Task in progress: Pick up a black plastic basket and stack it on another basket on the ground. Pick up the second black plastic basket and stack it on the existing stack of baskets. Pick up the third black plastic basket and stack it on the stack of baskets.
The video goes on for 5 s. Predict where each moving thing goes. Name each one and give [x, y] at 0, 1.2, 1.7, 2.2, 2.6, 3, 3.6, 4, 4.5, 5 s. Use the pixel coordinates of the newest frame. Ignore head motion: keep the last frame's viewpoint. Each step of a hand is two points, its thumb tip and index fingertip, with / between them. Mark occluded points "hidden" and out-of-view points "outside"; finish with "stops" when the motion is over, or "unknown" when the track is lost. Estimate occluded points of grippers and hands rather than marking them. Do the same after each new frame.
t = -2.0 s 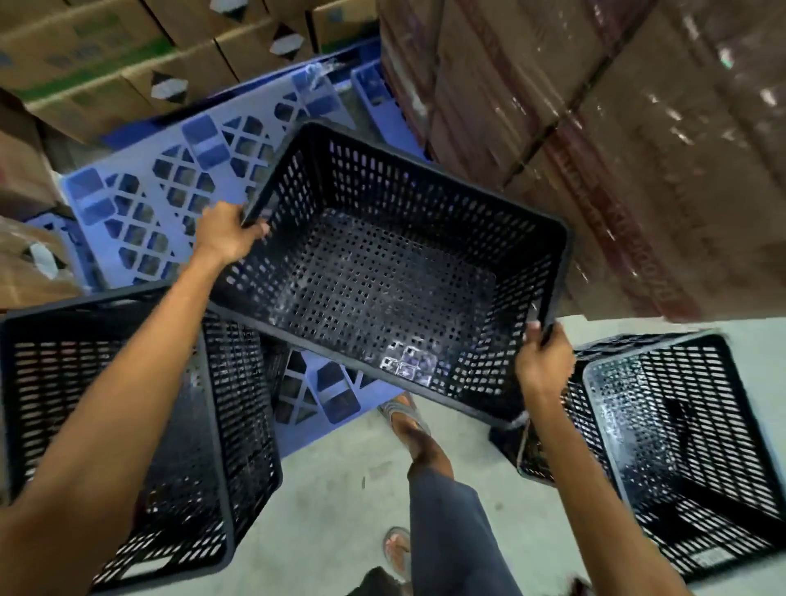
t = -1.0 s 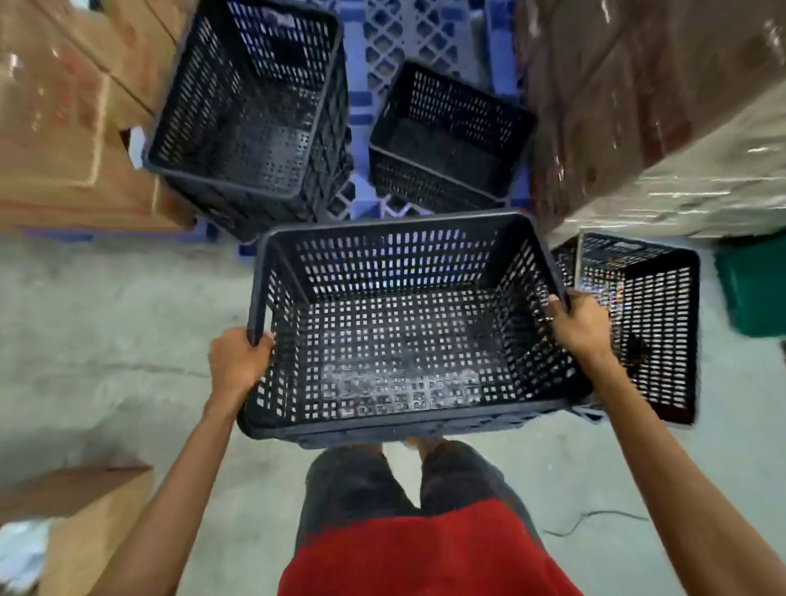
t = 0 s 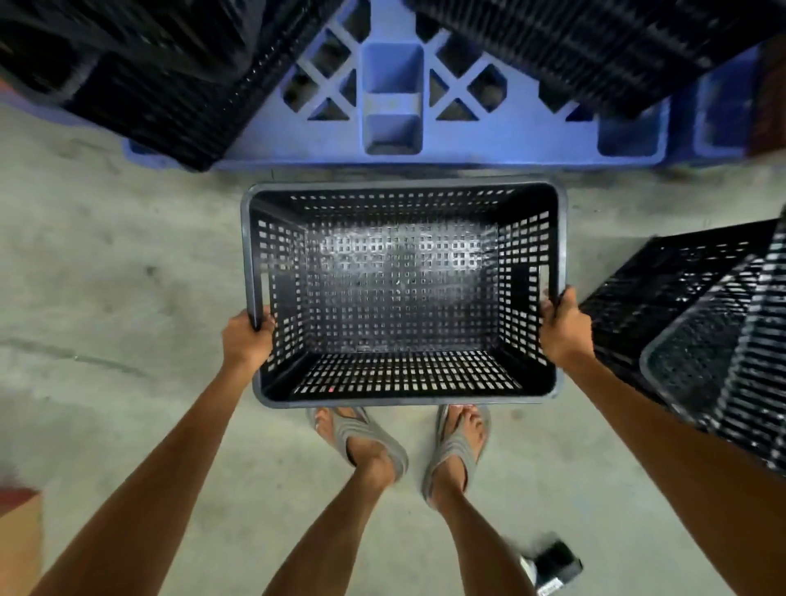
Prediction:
black plastic basket: [405, 292] [510, 190] [510, 190] [510, 190] hidden hidden hidden hidden hidden hidden
black plastic basket: [589, 43] outside outside [717, 127] [426, 364] [417, 320] [415, 304] [406, 307] [438, 299] [438, 299]
black plastic basket: [135, 31] [135, 31] [135, 31] [135, 31] [135, 31] [135, 31] [135, 31] [135, 31] [135, 31] outside
left hand: [271, 322]/[269, 319] outside outside outside [99, 523]/[105, 532] [147, 432]/[154, 453] [179, 402]/[64, 297] [145, 375]/[80, 282] outside outside
right hand: [548, 303]/[558, 307] outside outside unknown

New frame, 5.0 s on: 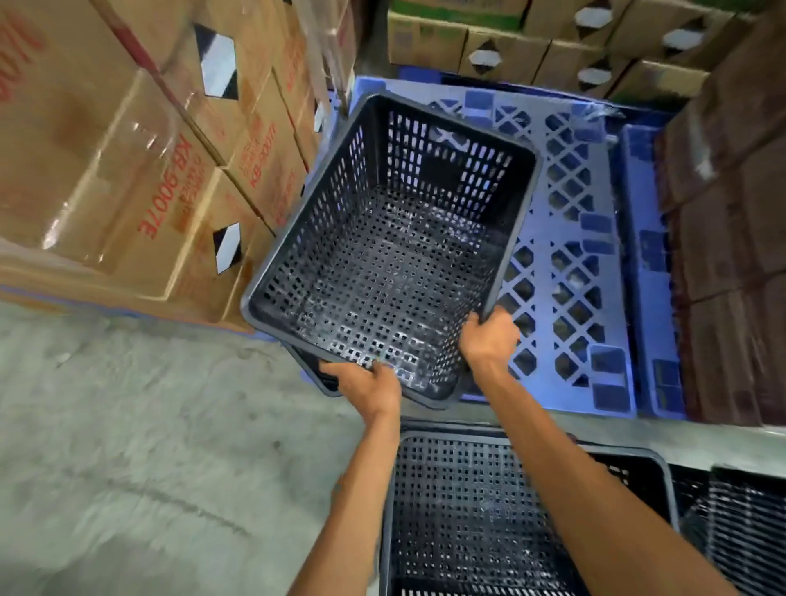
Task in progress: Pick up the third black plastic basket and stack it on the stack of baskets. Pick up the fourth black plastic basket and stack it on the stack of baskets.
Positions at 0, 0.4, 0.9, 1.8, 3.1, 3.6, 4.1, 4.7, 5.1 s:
black plastic basket: [393, 252] [370, 300] [362, 289] outside outside outside [554, 539] stops
black plastic basket: [313, 369] [313, 369] [313, 369] [313, 369] [313, 369] [313, 369] [313, 369] [359, 292] [355, 310]
left hand: [376, 368]/[320, 366] [265, 376]/[248, 343] [228, 339]/[220, 357] outside outside outside [282, 399]/[274, 392] [304, 371]/[288, 363] [266, 350]/[256, 339]
right hand: [476, 314]/[488, 313] [528, 291]/[589, 275] [508, 249]/[517, 272] outside outside outside [495, 293]/[487, 300] [420, 310]/[444, 319] [442, 304]/[452, 304]

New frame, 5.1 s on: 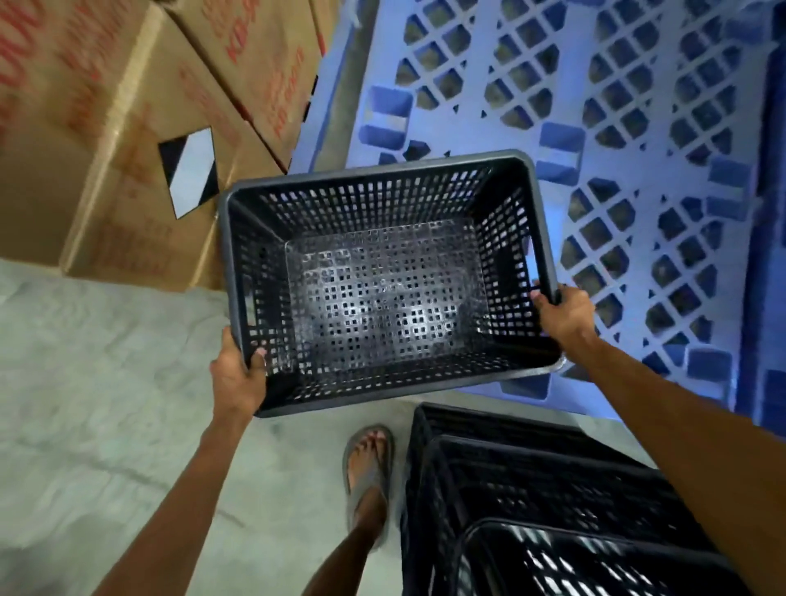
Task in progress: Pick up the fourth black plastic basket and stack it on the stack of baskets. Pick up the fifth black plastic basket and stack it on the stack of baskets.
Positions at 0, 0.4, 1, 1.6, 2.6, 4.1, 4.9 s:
black plastic basket: [391, 283] [489, 185] hidden hidden hidden hidden hidden
left hand: [258, 346]/[242, 327] [162, 277]/[133, 227] unknown
right hand: [530, 292]/[541, 290] outside unknown

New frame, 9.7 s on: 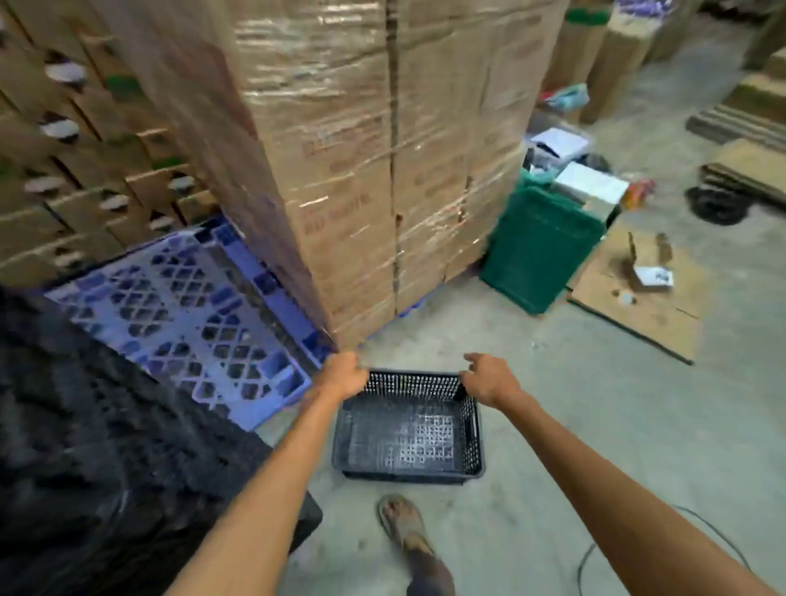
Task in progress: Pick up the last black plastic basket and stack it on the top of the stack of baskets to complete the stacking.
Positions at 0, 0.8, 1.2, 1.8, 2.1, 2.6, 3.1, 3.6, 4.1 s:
black plastic basket: [409, 426] [407, 420] [413, 401] [490, 254] hidden hidden hidden hidden hidden
left hand: [364, 366]/[360, 370] [346, 428]/[340, 428] [330, 396]/[319, 400] [177, 158]/[128, 199] unknown
right hand: [463, 375]/[467, 365] [473, 425]/[476, 428] [497, 388]/[503, 390] outside unknown

